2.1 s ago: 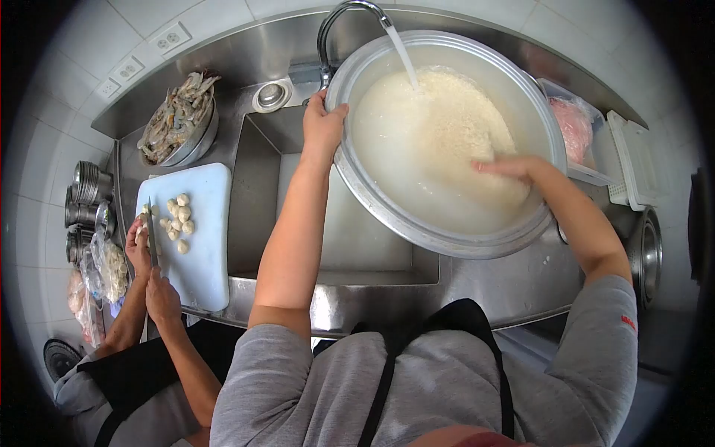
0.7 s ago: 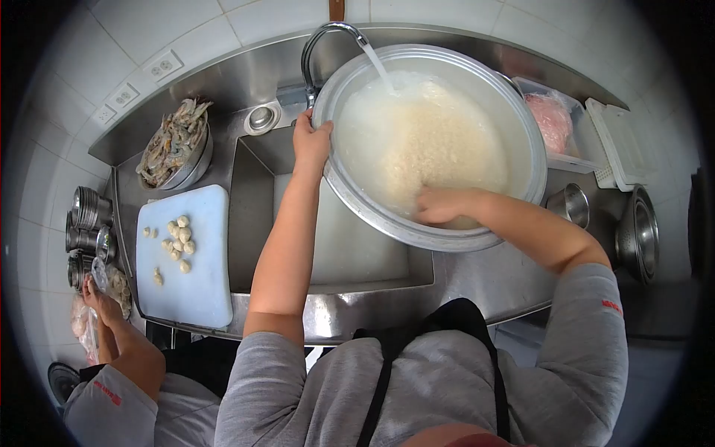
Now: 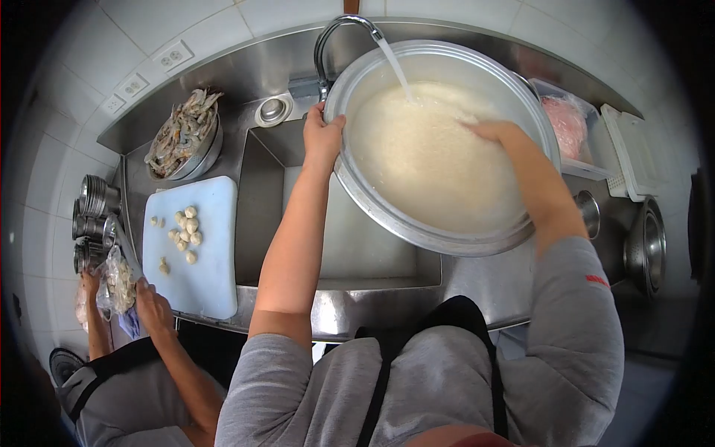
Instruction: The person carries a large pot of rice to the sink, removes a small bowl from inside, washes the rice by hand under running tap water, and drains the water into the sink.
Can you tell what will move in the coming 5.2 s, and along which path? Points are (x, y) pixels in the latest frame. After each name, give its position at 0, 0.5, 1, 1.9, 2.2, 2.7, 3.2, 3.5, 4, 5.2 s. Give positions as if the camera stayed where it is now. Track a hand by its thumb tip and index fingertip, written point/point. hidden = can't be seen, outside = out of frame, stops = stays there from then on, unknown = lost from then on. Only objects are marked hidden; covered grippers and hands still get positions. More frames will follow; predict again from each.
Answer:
left hand: (343, 115)/(329, 103) (341, 115)/(328, 103) (343, 118)/(329, 106) (341, 117)/(326, 105) (342, 116)/(328, 105) (342, 115)/(328, 105) (342, 116)/(326, 104) (342, 115)/(328, 104) (342, 116)/(326, 105) (294, 87)/(304, 90)
right hand: (459, 128)/(470, 127) (424, 204)/(423, 194) (429, 114)/(449, 101) (390, 145)/(390, 134) (451, 119)/(465, 115) (419, 210)/(420, 203) (448, 114)/(462, 111) (472, 212)/(486, 205) (385, 136)/(394, 127) (490, 112)/(500, 118)

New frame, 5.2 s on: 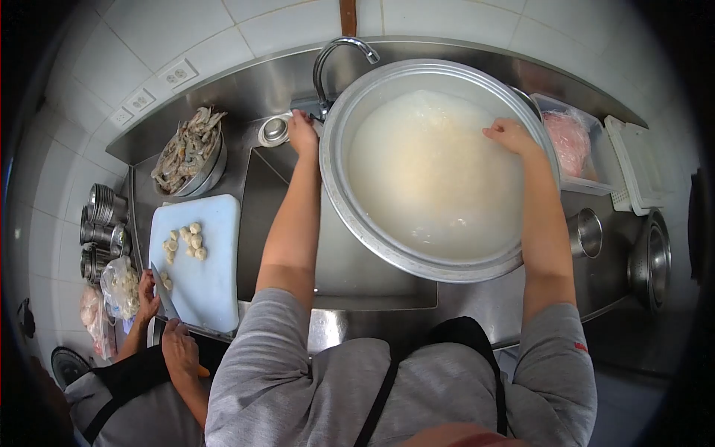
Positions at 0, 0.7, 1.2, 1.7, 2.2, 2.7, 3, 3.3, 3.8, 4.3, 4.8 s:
large metal pot of rice: (439, 170) (452, 195) (518, 258) (534, 264) (535, 257) (532, 256) (532, 257) (532, 260) stops
left hand: (294, 108)/(305, 111) (349, 129)/(358, 120) (428, 176)/(436, 167) (450, 178)/(450, 173) (436, 181)/(422, 171) (424, 185)/(411, 174) (422, 189)/(412, 180) (419, 193)/(410, 186) (420, 202)/(418, 192) (414, 204)/(407, 193) (408, 202)/(410, 204)
right hand: (489, 131)/(500, 136) (604, 226)/(585, 185) (653, 336)/(646, 270) (662, 347)/(658, 275) unknown

